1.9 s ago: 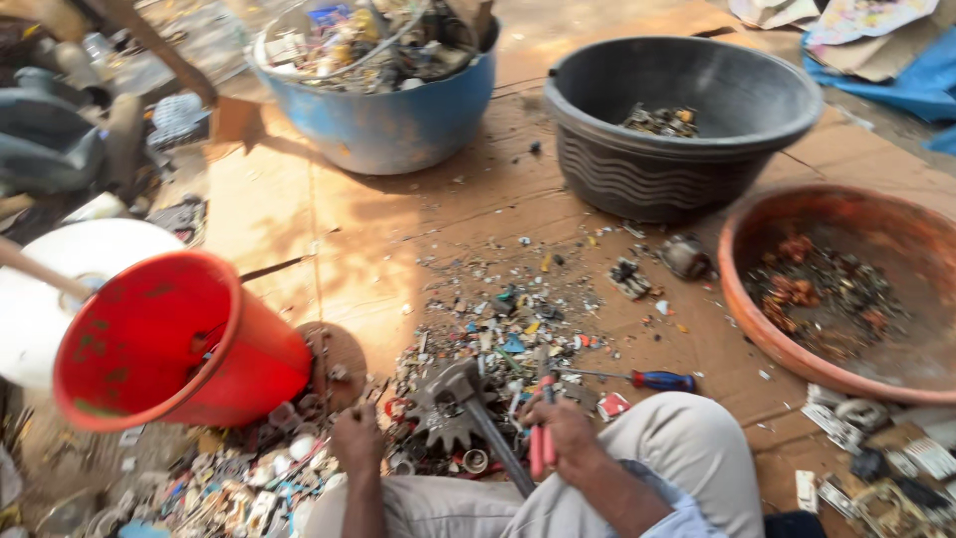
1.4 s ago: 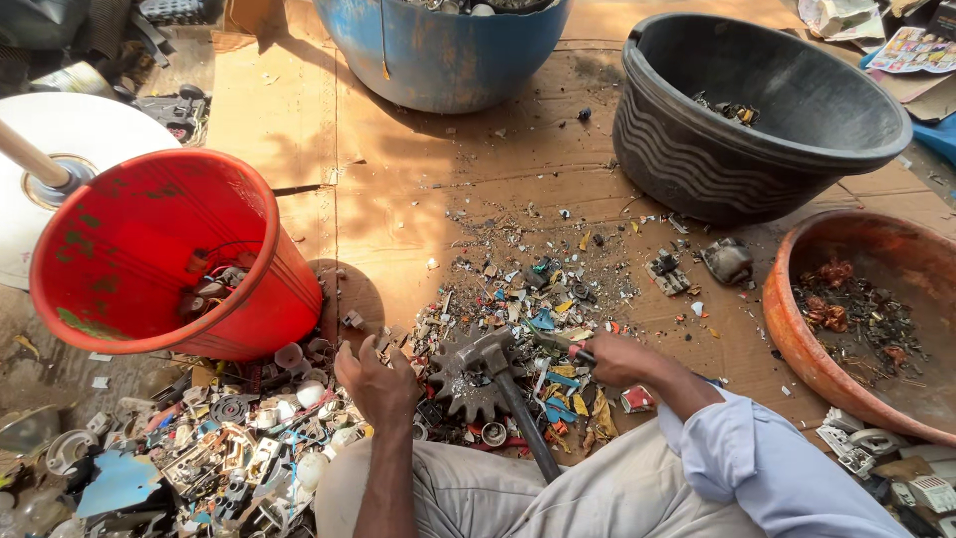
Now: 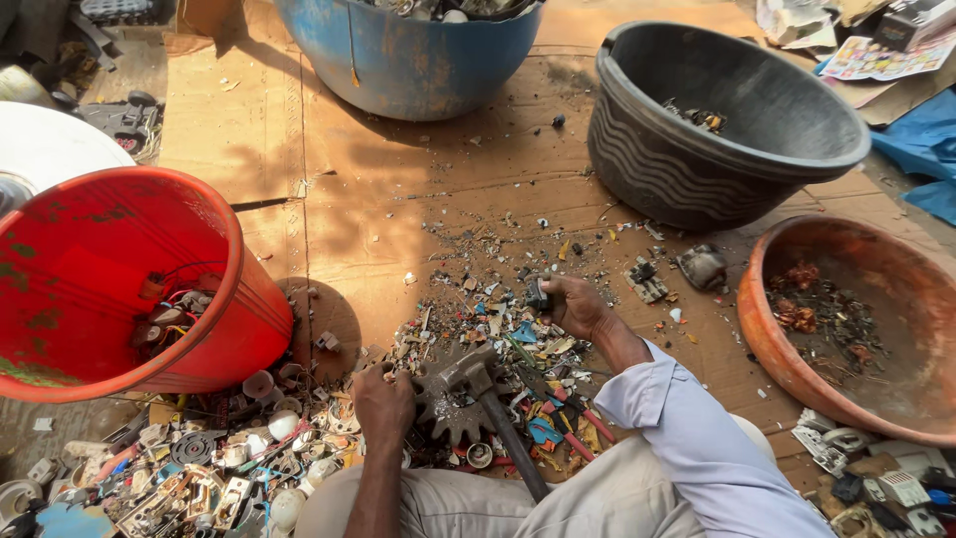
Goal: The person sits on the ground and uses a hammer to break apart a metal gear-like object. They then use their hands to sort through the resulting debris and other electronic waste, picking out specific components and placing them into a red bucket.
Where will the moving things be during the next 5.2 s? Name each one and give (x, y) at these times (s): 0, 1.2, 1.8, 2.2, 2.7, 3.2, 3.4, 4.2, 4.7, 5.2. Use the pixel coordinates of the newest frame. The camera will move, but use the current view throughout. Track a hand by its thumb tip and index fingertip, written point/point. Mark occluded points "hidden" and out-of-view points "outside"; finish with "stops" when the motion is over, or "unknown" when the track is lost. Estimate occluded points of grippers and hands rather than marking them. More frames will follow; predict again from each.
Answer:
metal hammer with dark handle: (496, 412) (496, 412) (496, 412) (497, 413) (483, 425) (486, 419) (492, 417) (481, 417) (483, 429) (485, 402)
oblong black plastic component: (539, 296) (528, 417) (431, 412) (431, 420) (435, 431) (439, 437) (439, 428) (439, 431) (448, 448) (443, 434)
left hand: (402, 371)/(388, 366) (506, 422)/(512, 410) (428, 411)/(427, 400) (448, 425)/(415, 401) (450, 424)/(426, 418) (454, 432)/(422, 413) (455, 431)/(421, 416) (456, 427)/(420, 415) (459, 427)/(429, 414) (455, 430)/(421, 420)
right hand: (550, 280)/(534, 280) (552, 418)/(536, 408) (520, 438)/(525, 418) (491, 429)/(493, 433) (498, 456)/(504, 423) (501, 451)/(509, 426) (503, 462)/(509, 423) (499, 454)/(505, 421) (501, 459)/(509, 428) (499, 438)/(509, 414)

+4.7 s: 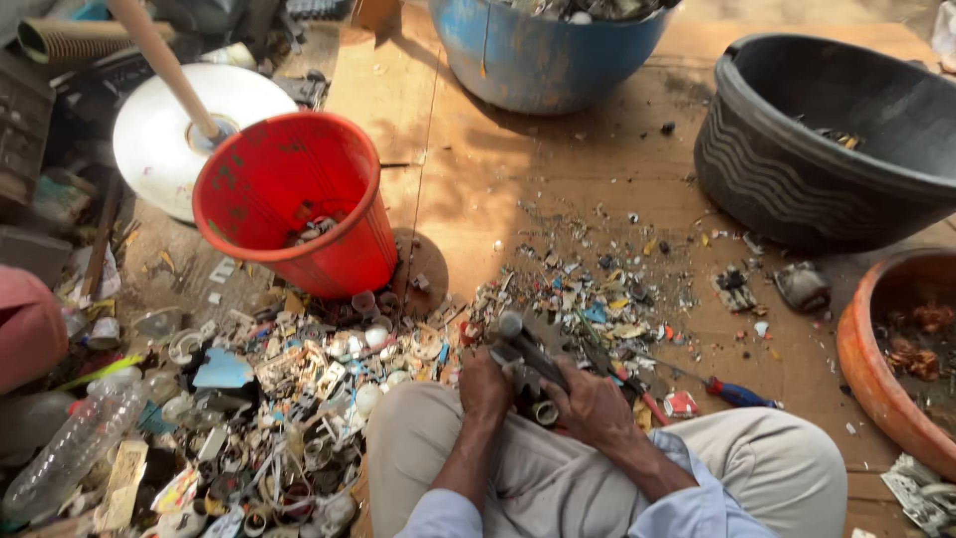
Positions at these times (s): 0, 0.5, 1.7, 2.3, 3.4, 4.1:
metal hammer with dark handle: (533, 353) (540, 334) (545, 382) stops
oblong black plastic component: (500, 356) (497, 344) (902, 419) (811, 371) hidden (857, 460)
left hand: (513, 353)/(490, 338) (509, 356)/(482, 342) (507, 305)/(484, 284) (499, 296)/(483, 284) (502, 301)/(491, 291) (500, 301)/(490, 293)
right hand: (544, 375)/(556, 353) (546, 361)/(559, 346) (884, 413)/(908, 405) (800, 367)/(809, 368) (568, 289)/(570, 273) (599, 251)/(600, 251)

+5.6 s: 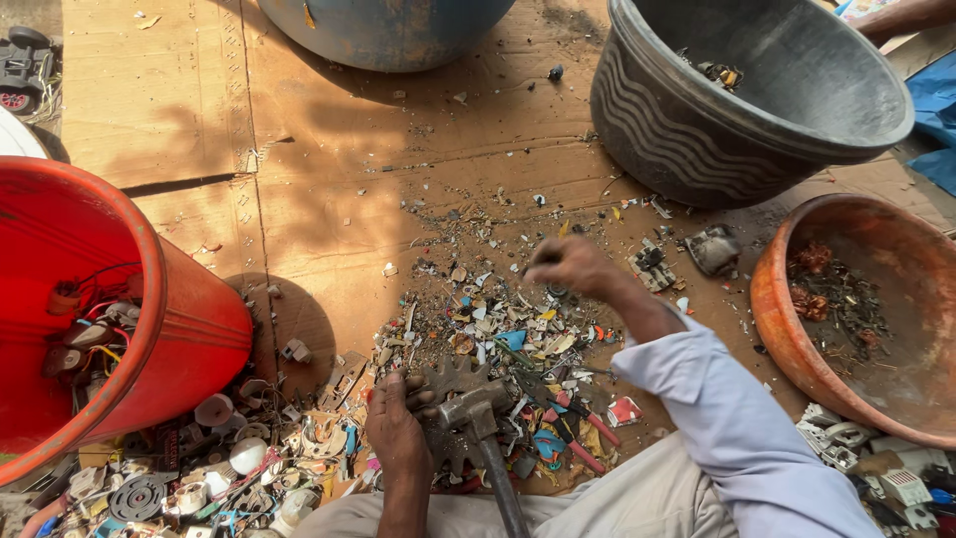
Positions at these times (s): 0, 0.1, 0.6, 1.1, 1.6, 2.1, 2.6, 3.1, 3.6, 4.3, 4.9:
metal hammer with dark handle: (493, 456) (493, 456) (493, 456) (493, 456) (493, 456) (493, 456) (493, 456) (493, 456) (498, 453) (478, 444) (488, 422)
round black and metal component: (555, 284) (555, 284) (560, 280) (549, 282) (537, 291) (495, 409) (495, 420) (467, 431) (409, 406) stops
left hand: (392, 378)/(407, 373) (392, 379)/(406, 374) (398, 374)/(412, 371) (398, 371)/(416, 374) (404, 370)/(420, 370) (488, 424)/(493, 401) (488, 449)/(486, 413) (469, 463)/(457, 423) (419, 427)/(400, 401) (428, 437)/(410, 409) (432, 433)/(410, 406)
right hand: (535, 265)/(537, 265) (609, 200)/(602, 212) (564, 265)/(553, 252) (561, 284)/(547, 271) (542, 300)/(545, 284) (519, 434)/(514, 426) (516, 459)/(516, 450) (498, 462)/(492, 423) (490, 435)/(481, 454) (486, 483)/(489, 436) (491, 460)/(497, 412)

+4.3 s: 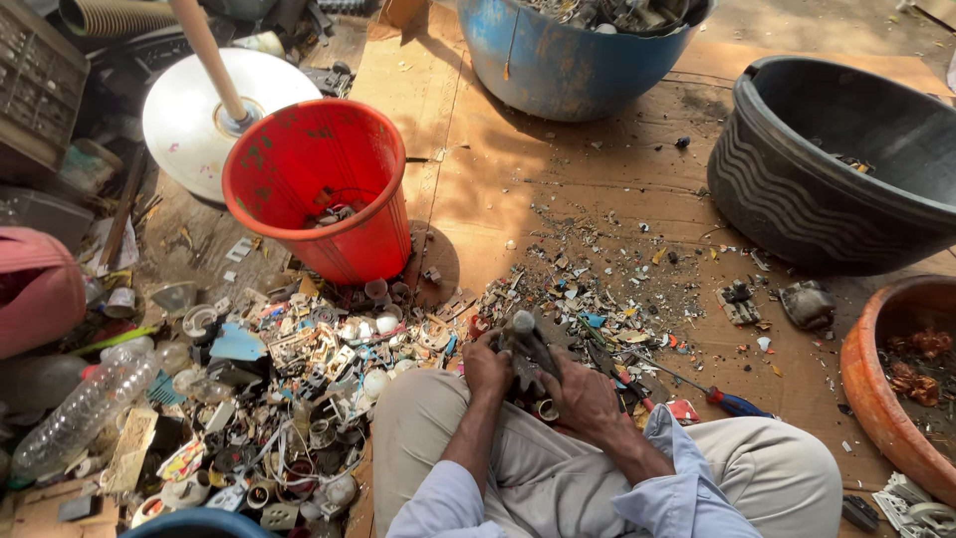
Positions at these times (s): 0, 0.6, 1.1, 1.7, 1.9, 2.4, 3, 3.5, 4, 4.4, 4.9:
metal hammer with dark handle: (541, 351) (553, 336) (563, 376) stops
round black and metal component: (497, 341) (498, 340) (512, 338) (530, 350) (529, 350) (517, 345) (533, 331) (512, 331) (539, 329) (558, 345) (567, 351)
left hand: (504, 355)/(497, 332) (508, 353)/(497, 332) (521, 348)/(507, 326) (525, 344)/(530, 338) (520, 340)/(527, 343) (502, 335)/(511, 334) (514, 327)/(516, 318) (494, 324)/(501, 323) (494, 325)/(500, 323) (551, 340)/(548, 323) (491, 321)/(492, 316)
right hand: (539, 374)/(550, 346) (547, 356)/(561, 334) (551, 365)/(566, 362) (540, 357)/(542, 345) (540, 358)/(541, 351) (556, 363)/(545, 353) (575, 332)/(550, 339) (548, 354)/(536, 350) (594, 311)/(565, 319) (590, 315)/(556, 326) (576, 337)/(574, 335)

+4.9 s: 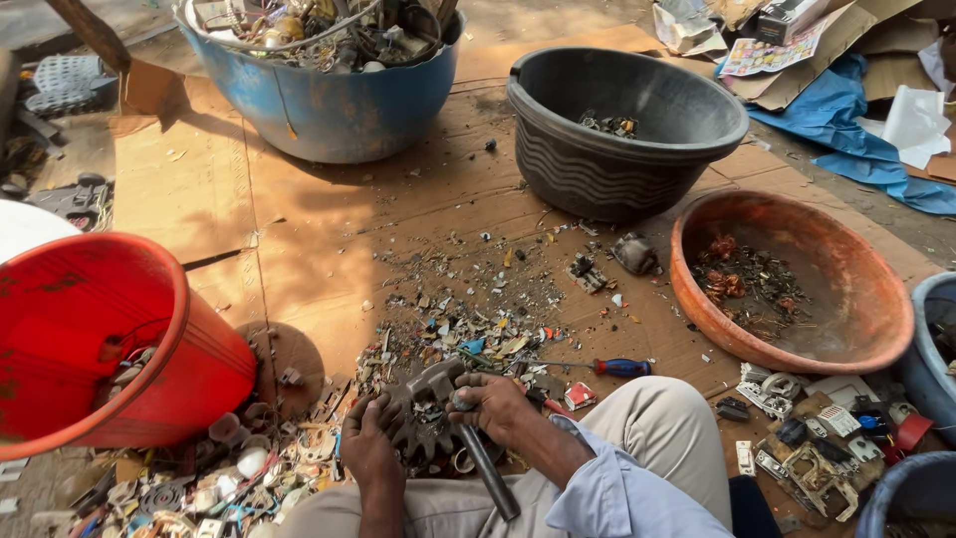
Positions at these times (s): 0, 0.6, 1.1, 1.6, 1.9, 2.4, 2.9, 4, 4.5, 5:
metal hammer with dark handle: (465, 427) (465, 427) (465, 427) (465, 427) (465, 427) (469, 426) (462, 428) (444, 398) (440, 399) (435, 392)
round black and metal component: (460, 402) (624, 100) hidden hidden hidden hidden hidden hidden hidden hidden
small black cap-like piece: (518, 254) (518, 254) (511, 256) (454, 362) (422, 394) (400, 397) (399, 401) (385, 404) (387, 408) (375, 411)
left hand: (370, 404)/(370, 397) (382, 397)/(383, 390) (382, 400)/(384, 392) (413, 391)/(410, 373) (407, 396)/(409, 389) (403, 411)/(392, 384) (400, 416)/(388, 386) (383, 418)/(376, 398) (394, 414)/(384, 397) (352, 415)/(371, 399)
right hand: (464, 384)/(461, 381) (553, 263)/(548, 255) (514, 265)/(508, 256) (467, 356)/(456, 351) (458, 387)/(453, 379) (450, 427)/(457, 435) (449, 437)/(452, 432) (444, 426)/(452, 400) stops

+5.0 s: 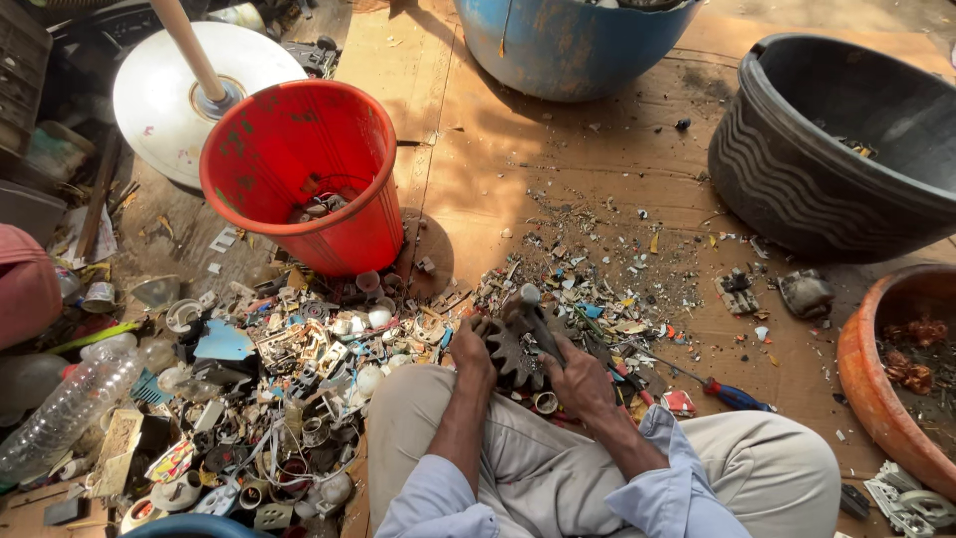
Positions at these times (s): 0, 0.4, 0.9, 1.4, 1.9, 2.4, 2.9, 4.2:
metal hammer with dark handle: (542, 329) (556, 333) (569, 351) (561, 364) (555, 360) (546, 365) stops
small black cap-like piece: (481, 326) (480, 331) (499, 319) (498, 316) hidden hidden hidden hidden
left hand: (461, 321)/(479, 316) (456, 323)/(480, 318) (500, 323)/(492, 310) (499, 314)/(492, 309) (473, 313)/(446, 293) (494, 304)/(472, 287) (496, 310)/(476, 297) (500, 316)/(482, 301)
right hand: (540, 359)/(552, 337) (548, 350)/(561, 322) (559, 348)/(560, 349) (557, 354)/(556, 366) (553, 376)/(571, 370) (669, 280)/(682, 264) (636, 260)/(646, 251) (589, 233)/(602, 213)

